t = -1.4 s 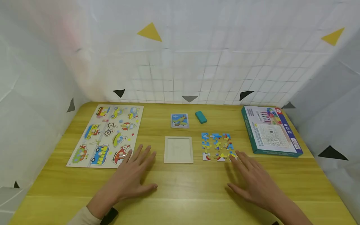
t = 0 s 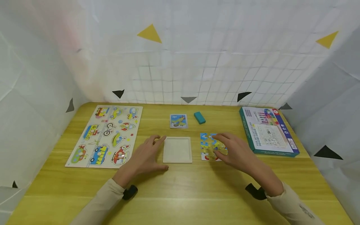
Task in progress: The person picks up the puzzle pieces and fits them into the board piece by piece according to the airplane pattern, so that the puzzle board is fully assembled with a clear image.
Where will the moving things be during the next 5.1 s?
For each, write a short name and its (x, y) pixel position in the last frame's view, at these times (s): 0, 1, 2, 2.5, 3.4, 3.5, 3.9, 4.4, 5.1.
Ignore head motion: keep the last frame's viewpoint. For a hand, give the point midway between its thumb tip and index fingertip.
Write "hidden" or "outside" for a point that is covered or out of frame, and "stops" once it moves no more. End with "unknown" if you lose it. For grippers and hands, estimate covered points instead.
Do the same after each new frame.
blue sky corner puzzle piece: (204, 136) (204, 136) (204, 136) (204, 136) (203, 135) (203, 135) (202, 134) (200, 133) (193, 134)
left hand: (171, 151) (177, 147) (177, 146) stops
right hand: (216, 144) (214, 139) (208, 135) (205, 136) (203, 138) (203, 138) (203, 137) (201, 136) (195, 136)

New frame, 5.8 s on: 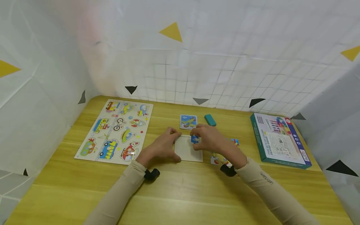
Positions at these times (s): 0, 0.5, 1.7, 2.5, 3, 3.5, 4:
blue sky corner puzzle piece: (195, 139) (189, 142) (182, 140) stops
right hand: (196, 141) (190, 144) (183, 143) (186, 142) (194, 139) (202, 139) (209, 136)

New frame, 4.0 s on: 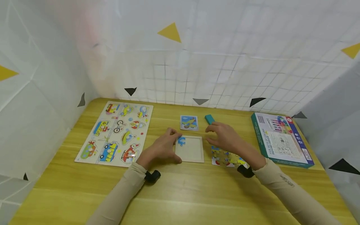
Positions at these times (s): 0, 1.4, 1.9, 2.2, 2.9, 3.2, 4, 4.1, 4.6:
blue sky edge puzzle piece: hidden (225, 140) (224, 140) (222, 139) (215, 139) (212, 138) (201, 139) (200, 139) (194, 140)
right hand: (210, 136) (224, 141) (223, 142) (222, 142) (214, 141) (211, 140) (200, 141) (199, 141) (194, 141)

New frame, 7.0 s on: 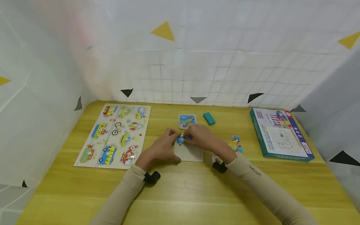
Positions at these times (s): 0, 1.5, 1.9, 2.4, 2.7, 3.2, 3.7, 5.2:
right hand: (187, 140) (194, 141) (203, 141) (211, 141) (218, 140) (228, 138) (234, 138) (235, 137)

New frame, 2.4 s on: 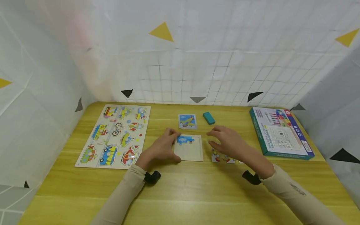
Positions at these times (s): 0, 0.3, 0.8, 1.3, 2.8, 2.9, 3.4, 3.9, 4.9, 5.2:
blue puzzle piece with red and yellow airplane tail: hidden hidden hidden (235, 137) (235, 135) (234, 135) (229, 135) (221, 134) (207, 135) (204, 135)
right hand: (211, 140) (218, 139) (227, 137) (233, 137) (235, 136) (234, 136) (228, 137) (220, 136) (207, 137) (204, 138)

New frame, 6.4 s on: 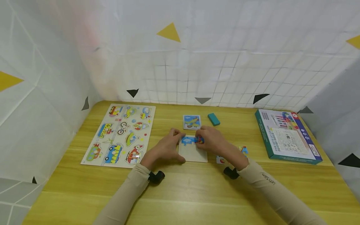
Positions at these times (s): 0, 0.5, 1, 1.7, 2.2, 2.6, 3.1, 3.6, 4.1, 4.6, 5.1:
blue and yellow edge puzzle piece: (219, 148) (219, 148) (219, 148) (219, 148) (219, 148) (219, 148) (219, 148) (219, 146) (219, 146) (215, 144) (211, 143)
right hand: (200, 142) (200, 143) (199, 143) (199, 142) (207, 139) (214, 142) (219, 148) (220, 147) (220, 146) (217, 146) (211, 146)

